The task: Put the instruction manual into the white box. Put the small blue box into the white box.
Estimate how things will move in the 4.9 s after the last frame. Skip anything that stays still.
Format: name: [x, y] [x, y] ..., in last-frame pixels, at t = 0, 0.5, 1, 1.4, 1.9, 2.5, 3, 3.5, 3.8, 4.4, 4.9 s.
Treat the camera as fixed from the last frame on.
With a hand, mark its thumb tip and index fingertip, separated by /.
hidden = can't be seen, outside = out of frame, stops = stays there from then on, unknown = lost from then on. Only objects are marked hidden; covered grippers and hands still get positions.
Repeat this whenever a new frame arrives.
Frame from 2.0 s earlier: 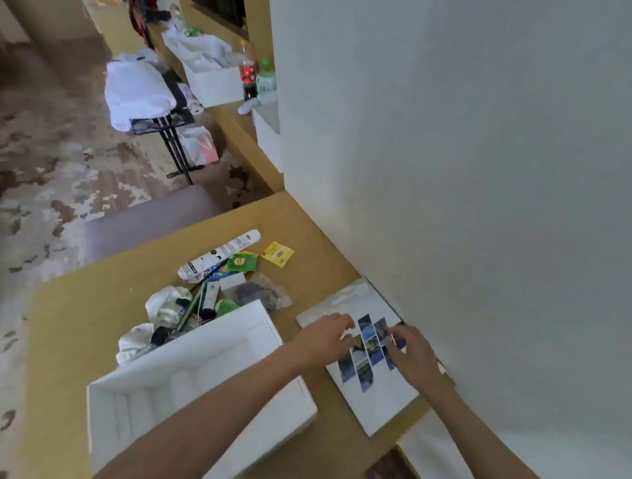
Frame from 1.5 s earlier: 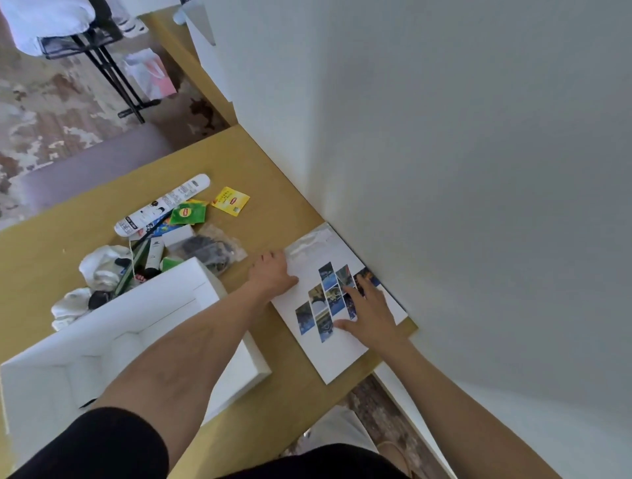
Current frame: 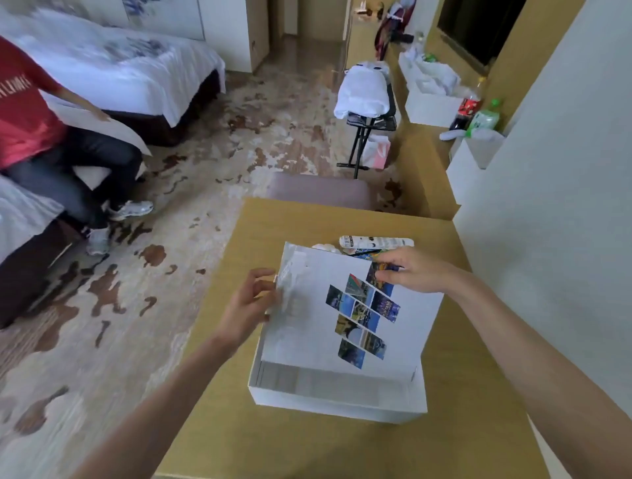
white manual with photo collage: [352, 314] [340, 347] [341, 353] [343, 353] [342, 354] [336, 377] stops
open white cardboard box: [336, 380] [336, 380] [336, 380] [336, 380] [336, 380] [336, 380] [338, 347] [339, 359] [338, 391] stops
small light blue box: hidden hidden hidden hidden hidden hidden hidden hidden [294, 291] [291, 292] [281, 292]
left hand: [280, 290]/[278, 275] [276, 296]/[288, 292] [285, 308]/[297, 291] [313, 354]/[317, 318] [323, 383]/[320, 329] [312, 288]/[314, 273] [322, 271]/[307, 279] [303, 284]/[304, 290] [308, 309]/[302, 320] [284, 296]/[291, 278] [282, 297]/[278, 293]
right hand: [375, 273]/[367, 272] [350, 302]/[354, 307] [359, 325]/[357, 300] [358, 342]/[357, 311] [354, 368]/[344, 335] [360, 291]/[358, 288] [351, 276]/[358, 286] [356, 281]/[360, 301] [345, 303]/[359, 321] [317, 295]/[318, 286] [311, 301]/[317, 296]

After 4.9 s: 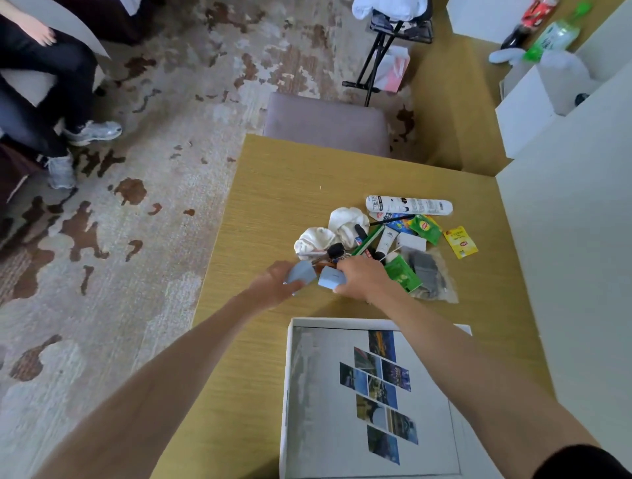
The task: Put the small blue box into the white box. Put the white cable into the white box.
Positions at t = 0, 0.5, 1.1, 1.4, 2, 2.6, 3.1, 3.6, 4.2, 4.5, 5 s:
small light blue box: [301, 274] [330, 347] [325, 444] [325, 452] [309, 464] stops
small light blue box: [332, 278] [389, 318] [381, 435] [360, 450] [353, 463] stops
coiled white cable: [367, 276] [367, 276] [367, 276] [367, 276] [367, 276] [367, 276] [367, 276] [359, 290] [345, 299] [346, 280] [394, 345]
coiled white cable: [379, 278] [379, 278] [379, 278] [379, 278] [379, 278] [379, 278] [379, 278] [371, 266] [358, 281] [371, 277] [433, 266]
left hand: [302, 280]/[295, 272] [340, 367]/[321, 335] [317, 450]/[317, 424] [318, 457]/[317, 429] [336, 424]/[340, 416] [358, 294]/[366, 286] [358, 279]/[372, 254] [342, 298]/[354, 268] [336, 301]/[338, 291] [336, 291]/[336, 281] [397, 360]/[395, 337]
right hand: [337, 286]/[343, 278] [382, 327]/[385, 320] [386, 459]/[392, 432] [362, 471]/[362, 441] [362, 469]/[345, 442] [417, 304]/[409, 298] [399, 281]/[399, 268] [377, 275]/[376, 257] [360, 288]/[357, 286] [373, 275]/[371, 275] [442, 280]/[438, 279]

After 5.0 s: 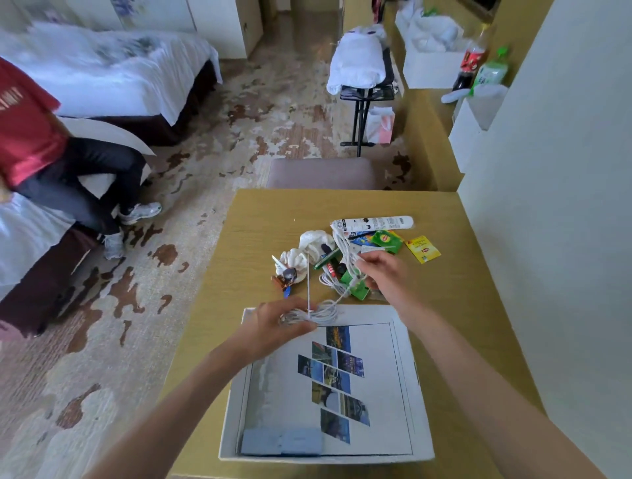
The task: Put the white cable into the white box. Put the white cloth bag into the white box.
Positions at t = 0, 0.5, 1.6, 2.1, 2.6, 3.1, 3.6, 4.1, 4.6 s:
coiled white cable: [314, 315] [326, 344] [335, 336] [324, 337] [331, 334] stops
coiled white cable: [347, 252] [377, 307] [327, 362] [322, 352] [328, 354] stops
crumpled white cloth bag: [290, 265] [290, 265] [290, 265] [290, 265] [290, 265] [290, 265] [299, 266] [284, 263] [281, 244]
crumpled white cloth bag: [315, 245] [315, 245] [315, 245] [315, 245] [315, 245] [315, 245] [312, 244] [310, 251] [315, 225]
left hand: [314, 324]/[316, 310] [320, 345]/[320, 341] [323, 335]/[325, 329] [306, 352]/[314, 325] [304, 320]/[310, 312] [280, 278]/[287, 271] [296, 263]/[292, 248] [289, 257]/[280, 254] [267, 229]/[281, 237]
right hand: [356, 262]/[355, 262] [382, 328]/[387, 330] [349, 360]/[346, 351] [340, 351]/[339, 347] [348, 314]/[349, 310] [335, 279]/[332, 277] [321, 246]/[315, 237] [309, 247]/[308, 240] [312, 215]/[315, 211]

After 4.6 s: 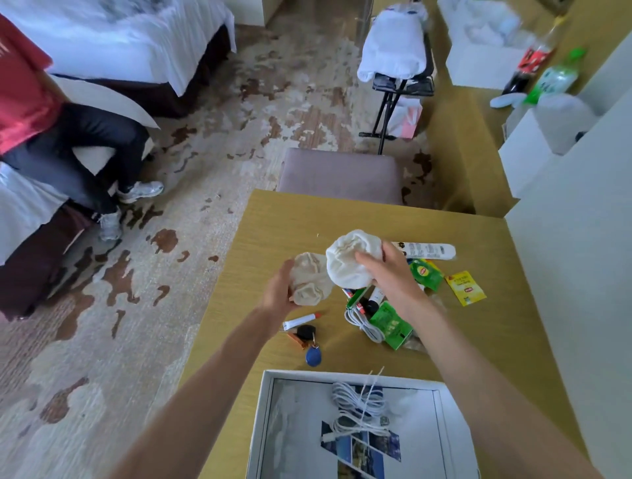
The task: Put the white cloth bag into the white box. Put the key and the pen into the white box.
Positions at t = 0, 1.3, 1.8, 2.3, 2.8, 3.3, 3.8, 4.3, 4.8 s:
crumpled white cloth bag: [309, 278] [316, 415] [307, 444] [297, 418] [288, 415] [289, 415] stops
crumpled white cloth bag: [353, 259] [325, 432] [317, 433] [306, 407] [298, 404] [302, 408] [308, 410] stops
keys with blue fob and brown tag: [307, 340] [307, 340] [307, 340] [307, 340] [307, 340] [307, 340] [307, 340] [310, 338] [336, 297]
short white pen with orange tip: [300, 321] [300, 321] [300, 321] [300, 321] [300, 321] [300, 321] [298, 322] [304, 318] [300, 298]
left hand: [294, 261]/[308, 268] [287, 439]/[313, 405] [290, 454]/[311, 437] [265, 435]/[281, 400] [264, 408]/[271, 370] [260, 366]/[273, 369] [278, 328]/[282, 315] [300, 321]/[297, 316] [301, 305]/[302, 302]
right hand: [354, 253]/[356, 246] [340, 392]/[322, 400] [310, 401]/[285, 427] [309, 412]/[311, 390] [275, 433]/[296, 391] [285, 440]/[298, 403] [321, 338]/[321, 329] [323, 329]/[326, 331] [352, 284]/[344, 289]

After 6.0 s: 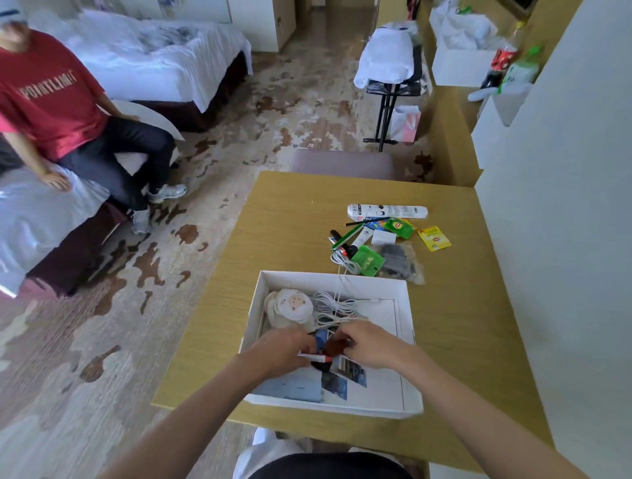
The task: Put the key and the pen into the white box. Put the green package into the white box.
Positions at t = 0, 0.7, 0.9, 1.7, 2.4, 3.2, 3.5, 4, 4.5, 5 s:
green tea packet: [367, 261] [367, 261] [367, 261] [381, 253] [445, 263] [390, 261] [384, 313] [393, 387] [390, 392] [392, 392]
green tea packet: [399, 228] [399, 228] [399, 228] [399, 228] [406, 232] [381, 275] [379, 323] [394, 394] stops
left hand: [310, 359]/[312, 350] [321, 276]/[331, 277] [320, 244]/[331, 249] [349, 230]/[359, 232] [398, 228]/[399, 227] [381, 265]/[390, 263] [376, 311]/[377, 316] [340, 332]/[348, 333] [330, 307]/[338, 312] [325, 263]/[335, 271]
right hand: [349, 347]/[337, 345] [382, 260]/[377, 245] [383, 253]/[378, 246] [385, 248]/[389, 253] [455, 259]/[452, 258] [395, 269]/[407, 274] [389, 302]/[387, 293] [400, 360]/[393, 356] [392, 365]/[380, 357] [380, 368]/[379, 342]

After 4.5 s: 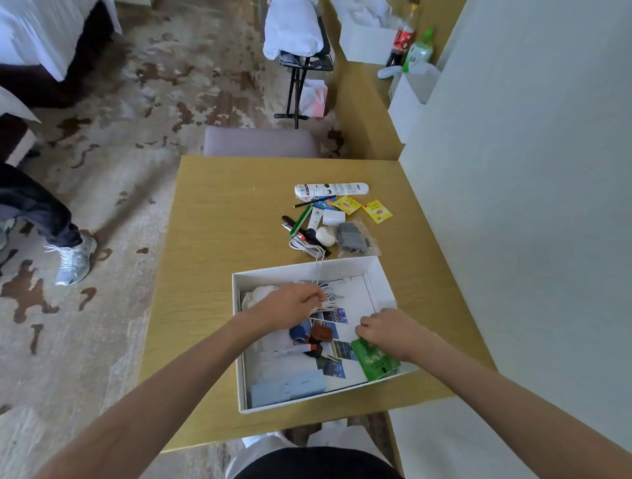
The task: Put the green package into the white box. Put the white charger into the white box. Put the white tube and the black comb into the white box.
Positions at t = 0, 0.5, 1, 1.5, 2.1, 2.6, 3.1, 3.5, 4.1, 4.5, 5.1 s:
white charger block: [334, 218] [334, 218] [334, 218] [333, 217] [350, 205] [369, 223] [345, 324] [337, 365] [340, 375] stops
white oval earbud case: [326, 236] [326, 236] [326, 236] [326, 236] [332, 237] [331, 205] [302, 257] [300, 300] [307, 326] [315, 322] [316, 321]
left hand: [316, 296]/[322, 299] [304, 253]/[314, 260] [312, 234]/[316, 238] [306, 221]/[308, 220] [334, 246]/[329, 230] [336, 198]/[329, 204] [304, 241]/[308, 254] [301, 289]/[302, 298] [311, 320]/[300, 324] [317, 325]/[313, 315] [307, 240]/[312, 237]
right hand: [379, 334]/[365, 330] [372, 340]/[363, 317] [356, 238]/[354, 242] [335, 214]/[335, 209] [350, 200]/[353, 197] [370, 215]/[366, 210] [336, 328]/[332, 314] [332, 376]/[324, 355] [335, 376]/[323, 363] [343, 324]/[338, 322] [369, 243]/[365, 242]

